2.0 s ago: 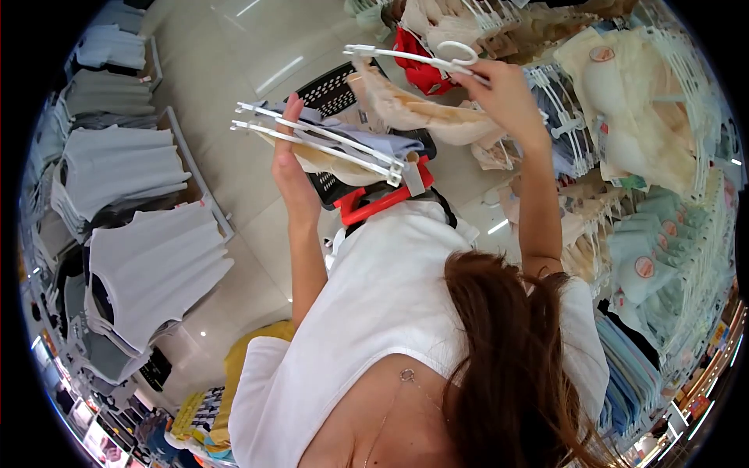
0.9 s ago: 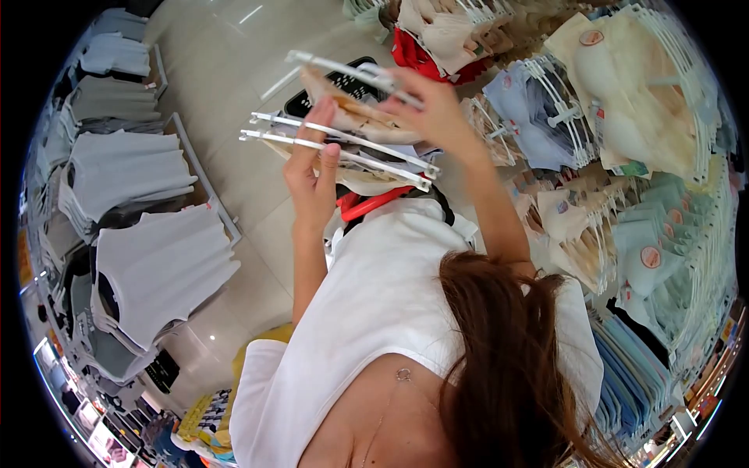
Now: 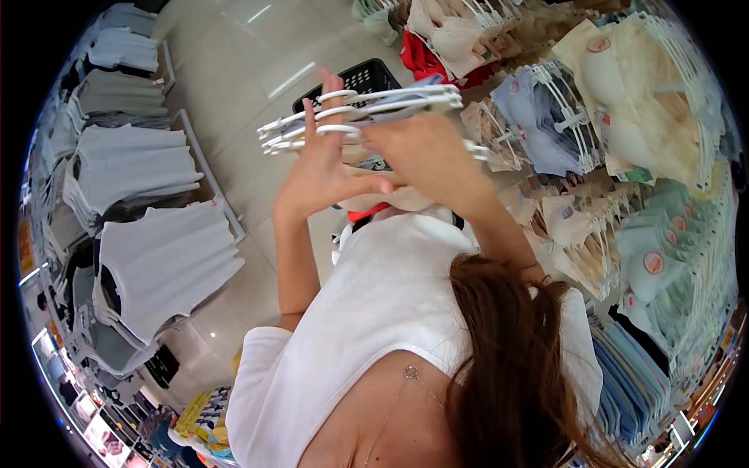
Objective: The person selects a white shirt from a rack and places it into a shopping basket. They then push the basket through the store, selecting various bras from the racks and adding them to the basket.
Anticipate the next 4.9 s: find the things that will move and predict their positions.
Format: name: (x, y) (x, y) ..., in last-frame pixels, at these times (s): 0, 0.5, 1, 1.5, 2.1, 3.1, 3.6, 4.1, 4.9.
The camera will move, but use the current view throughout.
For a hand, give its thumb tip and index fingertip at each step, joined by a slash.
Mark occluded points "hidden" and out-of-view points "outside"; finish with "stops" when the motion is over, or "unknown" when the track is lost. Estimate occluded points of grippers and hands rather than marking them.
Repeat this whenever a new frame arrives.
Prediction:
peach bra on hanger: (374, 175) (353, 166) (351, 162) (364, 170) (289, 166) (291, 170) (274, 197) (285, 211) (289, 166)
lavender bra on hanger: (380, 103) (370, 112) (354, 111) (368, 111) (462, 87) (339, 128) (359, 188) (359, 192) (393, 193)
pale yellow bra on hanger: (363, 132) (360, 136) (335, 134) (361, 129) (450, 111) (519, 135) (444, 56) (338, 145) (372, 179)
left hand: (393, 191)/(334, 78) (364, 121)/(359, 88) (344, 115)/(355, 88) (357, 124)/(365, 86) (263, 134)/(273, 108) (295, 153)/(300, 170) (277, 214)/(282, 208) (308, 205)/(313, 204) (331, 199)/(329, 180)
right hand: (376, 159)/(377, 137) (368, 147)/(378, 95) (355, 140)/(368, 118) (388, 126)/(378, 105) (496, 69)/(479, 56) (604, 130)/(587, 115) (487, 32)/(479, 28) (389, 145)/(372, 136) (400, 145)/(377, 165)

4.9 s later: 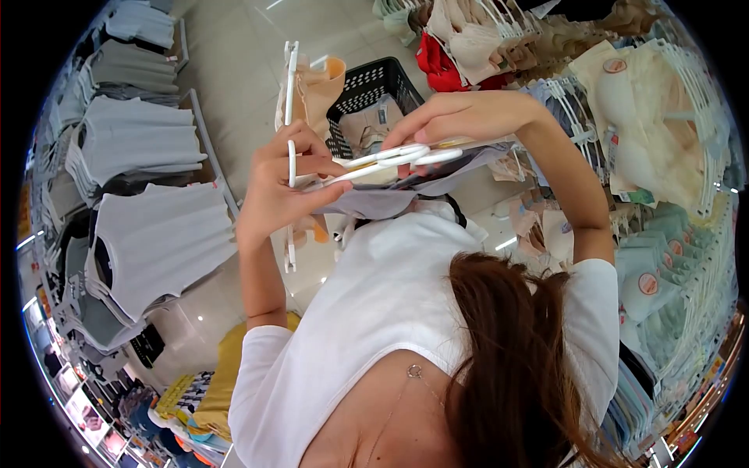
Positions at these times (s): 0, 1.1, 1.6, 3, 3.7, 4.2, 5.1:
black shopping basket with red handle: (372, 129) (372, 129) (372, 129) (366, 129) (362, 101) (328, 66) (306, 34)
peach bra on hanger: (308, 146) (346, 147) (300, 157) (353, 99) stops
lavender bra on hanger: (404, 187) (329, 122) (312, 136) hidden hidden hidden hidden
pale yellow bra on hanger: (392, 167) (347, 104) (346, 119) (328, 53) stops
left hand: (341, 188)/(342, 168) (390, 80)/(306, 50) (331, 116)/(276, 97) (361, 194)/(343, 183) (378, 154)/(373, 151) (338, 89)/(331, 89) (297, 41)/(293, 42)
right hand: (417, 141)/(391, 158) (358, 115)/(331, 88) (318, 133)/(302, 125) (396, 179)/(405, 179) (394, 124)/(403, 129) (351, 60)/(359, 64) outside

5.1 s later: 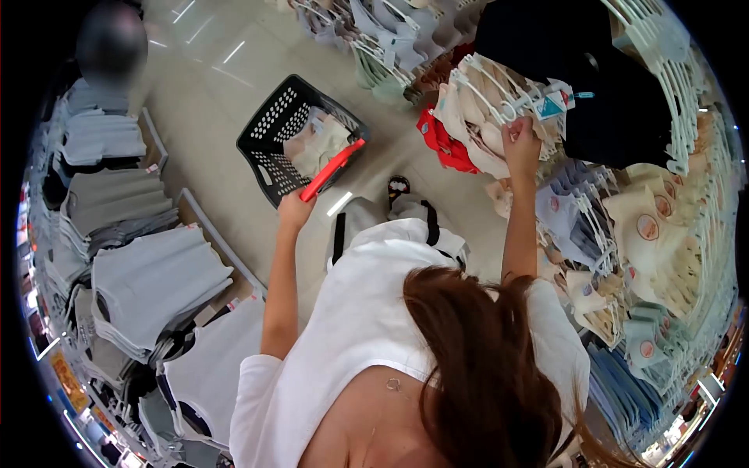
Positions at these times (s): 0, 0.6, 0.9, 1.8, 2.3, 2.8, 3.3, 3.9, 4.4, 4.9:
cream lace bra on hanger: (474, 117) (372, 121) (314, 128) (289, 151) (318, 133) (330, 136) (331, 118) (235, 130) (239, 121) (240, 122)
black bra on hanger: (568, 76) (568, 76) (581, 73) (346, 133) (342, 146) (350, 148) (348, 118) (293, 103) (266, 120) hidden
red bra on hanger: (444, 140) (444, 140) (444, 140) (444, 140) (442, 131) (447, 144) (389, 48) (242, 83) (233, 105) (245, 58)
left hand: (315, 195)/(309, 192) (333, 99)/(381, 88) (265, 88)/(319, 71) (234, 124)/(285, 75) (245, 120)/(289, 90) (256, 120)/(315, 84) (268, 87)/(320, 58) (154, 92)/(192, 61) (198, 197)/(212, 188) (220, 197)/(231, 195)
right hand: (504, 126)/(512, 123) (432, 137)/(419, 109) (644, 70)/(666, 72) (465, 125)/(458, 134) (452, 153)/(470, 140) (439, 143)/(440, 143) (404, 56)/(400, 63) (195, 85)/(195, 81) (231, 109)/(224, 105) (314, 163)/(306, 156)

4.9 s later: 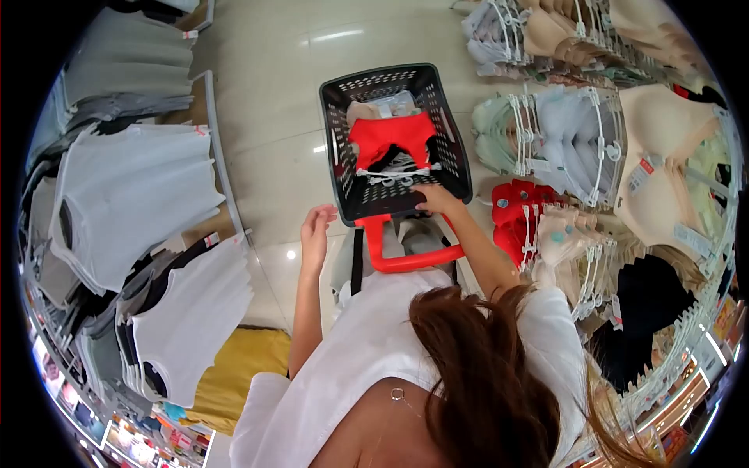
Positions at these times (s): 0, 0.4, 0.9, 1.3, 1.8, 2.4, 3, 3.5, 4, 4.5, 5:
black shopping basket with red handle: (394, 150) (398, 146) (393, 104) (399, 64) (396, 45) (390, 43) stops
beige padded bra on hanger: (661, 164) (661, 164) (661, 164) (661, 164) (661, 164) (653, 162) (592, 64) (547, 12) (554, 65) (532, 71) (541, 49)
light blue-gray bra on hanger: (564, 143) (564, 143) (564, 143) (564, 143) (564, 143) (564, 143) (564, 143) (561, 134) (543, 158) (495, 65) (476, 56)
left hand: (322, 209)/(332, 207) (369, 191)/(372, 189) (418, 201)/(416, 185) (400, 125)/(396, 118) (402, 93)/(397, 79) (527, 39)/(529, 7) (656, 49)/(645, 76) outside/(609, 11) (613, 48)/(612, 76) (552, 30)/(568, 56) (512, 2)/(514, 17)
right hand: (418, 206)/(412, 189) (449, 235)/(452, 242) (442, 168)/(442, 176) (425, 106)/(426, 114) (598, 109)/(597, 101) (725, 199)/(728, 216) (641, 109)/(646, 112) (594, 154)/(603, 159) (601, 162)/(601, 164) (579, 116)/(574, 103) (501, 147)/(517, 149)

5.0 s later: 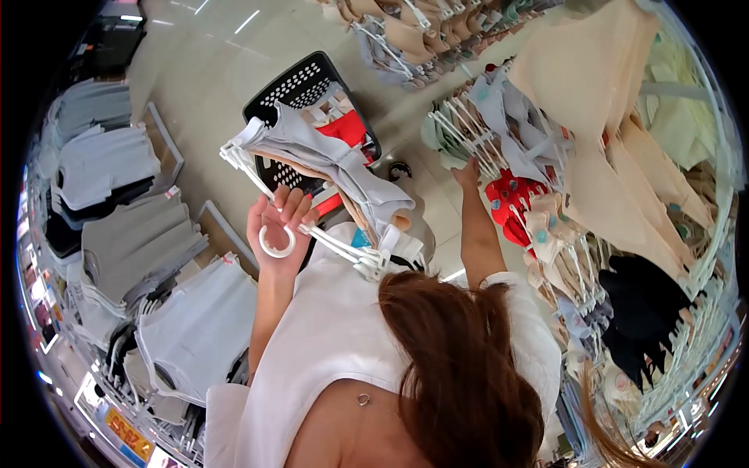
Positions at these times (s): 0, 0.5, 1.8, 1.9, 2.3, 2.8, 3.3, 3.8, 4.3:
black shopping basket with red handle: (314, 129) (314, 129) (314, 129) (314, 129) (314, 129) (314, 129) (302, 131) (265, 97) (238, 73)
beige padded bra on hanger: (328, 187) (312, 189) (307, 165) (298, 163) (264, 125) hidden hidden hidden hidden
light blue-gray bra on hanger: (334, 164) (334, 169) (331, 139) (324, 141) (266, 110) hidden hidden hidden hidden
sage green bra on hanger: (445, 140) (436, 156) (369, 116) (358, 109) (299, 88) (260, 55) stops
left hand: (261, 195)/(274, 209) (274, 191)/(291, 197) (235, 210)/(261, 169) (217, 215)/(237, 184) (206, 287)/(210, 270) (228, 249)/(236, 234) (275, 204)/(279, 206) (240, 143)/(246, 146) (216, 102)/(222, 107)
right hand: (451, 169)/(472, 157) (440, 151)/(445, 150) (281, 169)/(280, 141) (259, 154)/(261, 134) (250, 121)/(240, 109) (306, 201)/(316, 198) (297, 190)/(311, 192) (258, 118)/(271, 119) (235, 79)/(248, 80)

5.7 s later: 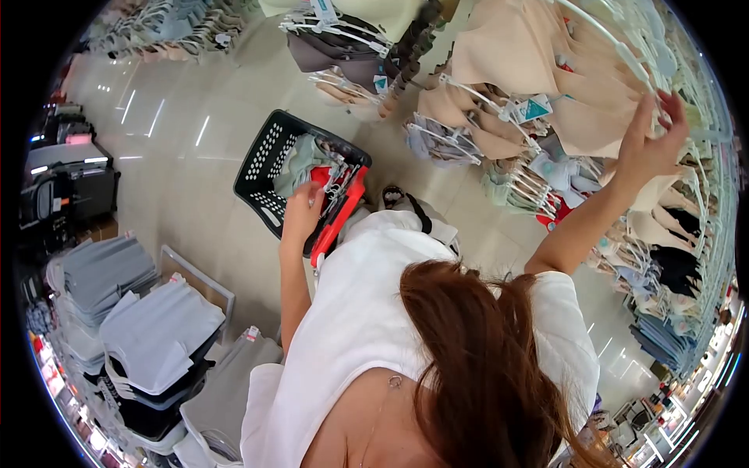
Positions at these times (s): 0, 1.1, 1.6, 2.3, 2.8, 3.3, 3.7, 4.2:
light peach padded bra on hanger: (550, 82) (350, 168) (392, 198) (359, 167) (349, 189) (337, 182) (316, 181) (340, 163)
tan bra on hanger: (468, 121) (467, 116) (454, 159) (379, 152) (360, 173) (346, 170) (324, 157) (349, 139)
gray bra on hanger: (435, 144) (435, 144) (435, 144) (435, 144) (437, 141) (431, 151) (420, 163) (362, 137)
left hand: (321, 192)/(319, 189) (302, 158)/(331, 153) (410, 157)/(442, 150) (312, 141)/(326, 162) (273, 186)/(301, 186) (248, 195)/(280, 144) (264, 173)/(306, 131) (291, 127)/(338, 103)
right hand: (651, 94)/(664, 92) (497, 127)/(508, 118) (505, 174)/(509, 166) (494, 167)/(487, 157) (457, 153)/(465, 145) (437, 156)/(444, 149) (437, 141)/(438, 143) (364, 152)/(355, 141)

